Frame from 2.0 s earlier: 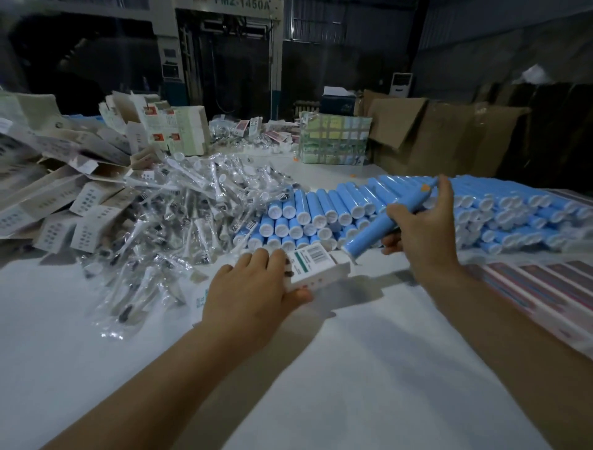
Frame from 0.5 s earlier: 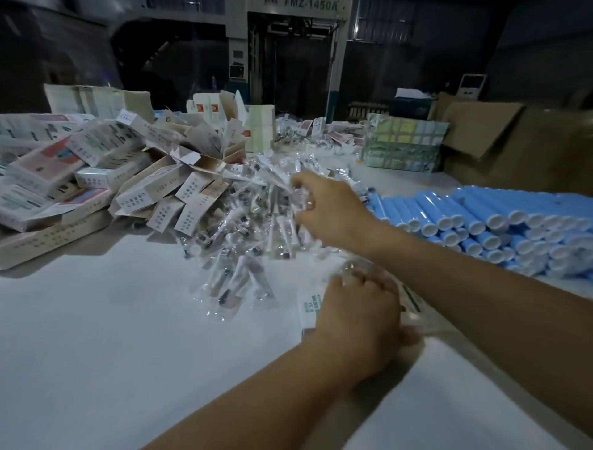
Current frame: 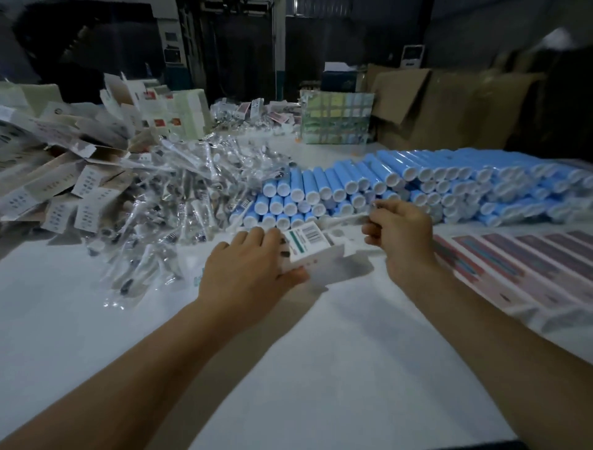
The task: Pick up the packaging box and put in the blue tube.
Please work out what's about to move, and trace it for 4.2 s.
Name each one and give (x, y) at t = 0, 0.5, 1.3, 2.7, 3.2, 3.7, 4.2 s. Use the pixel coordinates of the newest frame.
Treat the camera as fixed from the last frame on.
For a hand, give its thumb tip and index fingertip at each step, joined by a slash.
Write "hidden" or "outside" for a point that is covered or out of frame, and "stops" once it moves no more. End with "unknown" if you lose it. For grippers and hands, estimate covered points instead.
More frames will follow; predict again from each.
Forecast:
white and pink toothbrush box: (269, 257) (265, 253) (261, 246) (273, 252) (276, 269) (280, 262) (284, 265)
brush head in clear wrapper: (357, 219) (340, 224) hidden hidden hidden hidden hidden
left hand: (308, 271)/(279, 238) (308, 268)/(277, 231) (296, 258)/(262, 229) (310, 263)/(273, 224) (324, 275)/(285, 231) (313, 274)/(279, 222) (312, 284)/(275, 241)
right hand: (371, 215)/(370, 207) (352, 220)/(350, 212) (330, 234)/(317, 231) (341, 211)/(342, 212) (322, 239)/(313, 232) (330, 229)/(311, 223) (342, 234)/(325, 214)

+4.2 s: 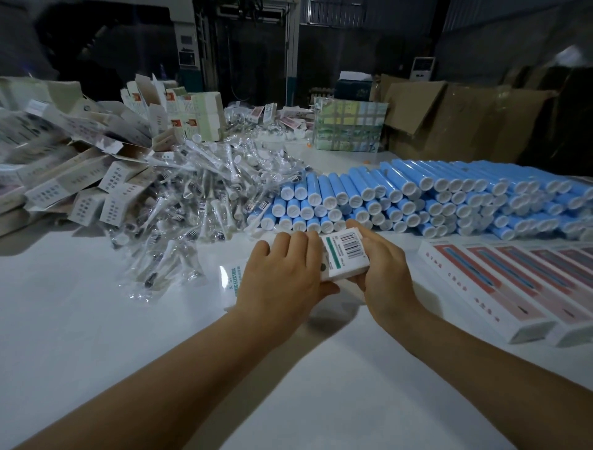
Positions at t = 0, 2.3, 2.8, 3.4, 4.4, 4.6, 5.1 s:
white and pink toothbrush box: (295, 267) (517, 266) stops
white and pink toothbrush box: hidden outside outside outside outside outside (269, 230)

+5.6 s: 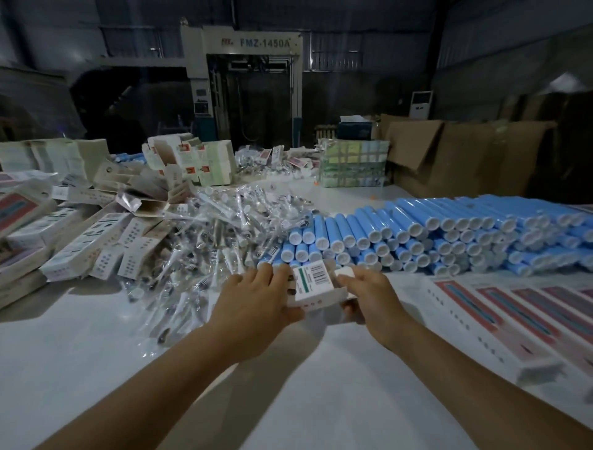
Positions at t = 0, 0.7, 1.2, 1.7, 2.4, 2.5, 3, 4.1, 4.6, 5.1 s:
white and pink toothbrush box: (283, 290) (283, 300) (291, 306) (292, 304) (300, 296) (299, 296) (297, 298) (293, 321) (295, 300) (301, 298)
brush head in clear wrapper: hidden hidden hidden hidden hidden hidden hidden (246, 260) (388, 269) hidden
left hand: (306, 304)/(291, 263) (303, 303)/(299, 264) (316, 315)/(305, 273) (320, 312)/(307, 268) (323, 308)/(306, 260) (327, 311)/(307, 262) (322, 311)/(299, 266) (323, 322)/(306, 283) (321, 312)/(299, 268) (325, 314)/(299, 272)
right hand: (337, 279)/(331, 286) (349, 214)/(355, 214) (352, 222)/(358, 227) (360, 222)/(366, 223) (409, 245)/(450, 214) (401, 254)/(439, 218) (391, 258)/(369, 272) (250, 256)/(241, 251) (412, 251)/(415, 249) (369, 257)/(356, 264)

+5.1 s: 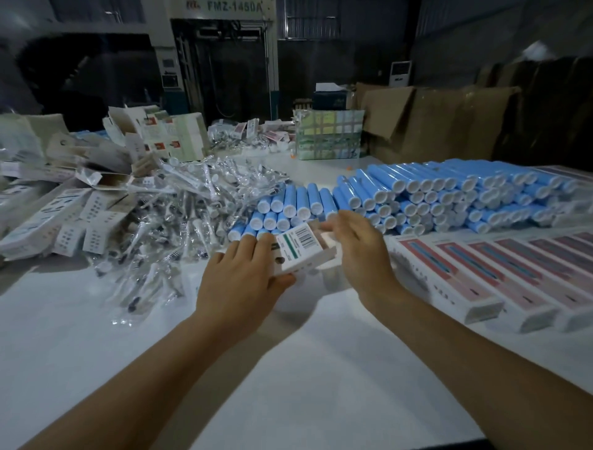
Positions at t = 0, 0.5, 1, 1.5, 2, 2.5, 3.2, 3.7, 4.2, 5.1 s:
white and pink toothbrush box: (269, 260) (249, 258) (250, 262) (255, 270) (254, 266) (265, 266) (257, 271) (260, 267) (266, 274) (256, 268)
left hand: (292, 272)/(267, 236) (282, 263)/(255, 233) (286, 273)/(260, 239) (283, 300)/(261, 258) (295, 270)/(270, 227) (304, 269)/(277, 231) (292, 278)/(265, 245) (289, 283)/(262, 242) (294, 294)/(271, 246) (294, 282)/(263, 242)
right hand: (334, 217)/(321, 224) (322, 241)/(305, 247) (313, 242)/(310, 221) (314, 244)/(309, 245) (320, 230)/(314, 223) (312, 241)/(309, 232) (318, 236)/(298, 232) (320, 240)/(305, 223) (328, 243)/(313, 226) (302, 243)/(303, 215)

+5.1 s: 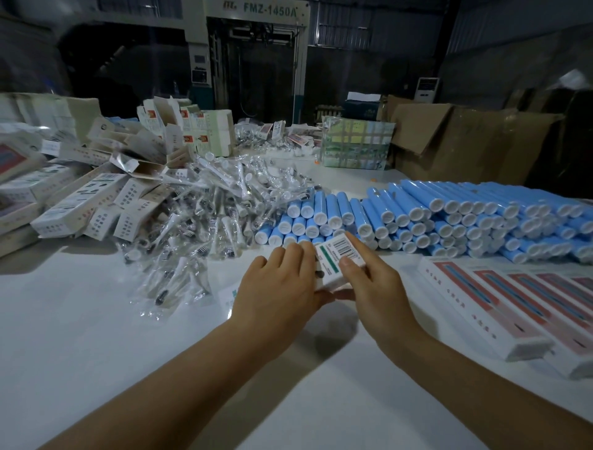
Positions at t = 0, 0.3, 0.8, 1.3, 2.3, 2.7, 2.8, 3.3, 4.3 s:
white and pink toothbrush box: (295, 276) (295, 239) (311, 269) (490, 306) hidden hidden hidden (478, 304) (478, 304)
white and pink toothbrush box: (80, 204) (80, 204) (80, 204) (80, 204) (80, 204) (86, 194) (88, 197) (131, 207) (276, 283)
left hand: (328, 295)/(298, 249) (313, 216)/(316, 229) (286, 229)/(309, 232) (288, 249)/(299, 248) (215, 179)/(217, 199) (105, 194)/(84, 195) (114, 197)/(91, 207) (167, 211)/(131, 195) (310, 286)/(300, 239)
right hand: (339, 255)/(342, 226) (364, 239)/(371, 201) (301, 269)/(314, 220) (447, 297)/(451, 266) (302, 286)/(316, 300) (295, 283)/(306, 294) (296, 281)/(307, 291) (301, 278)/(309, 292) (356, 219)/(361, 200)

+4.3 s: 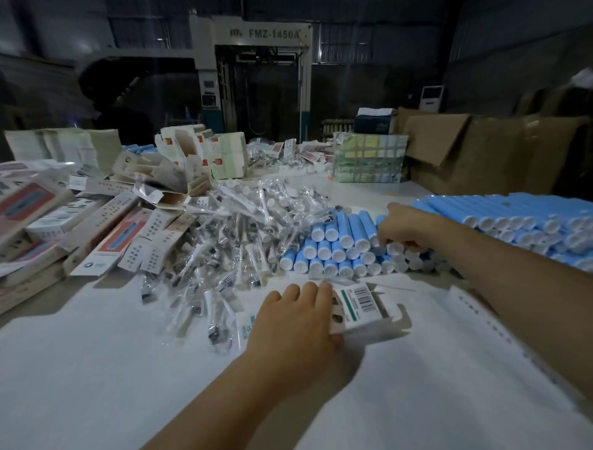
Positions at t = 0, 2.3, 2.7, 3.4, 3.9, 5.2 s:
white and pink toothbrush box: (310, 317) hidden (318, 318) (350, 323) (326, 320) (317, 313)
brush head in clear wrapper: hidden hidden (314, 205) (413, 284) hidden hidden

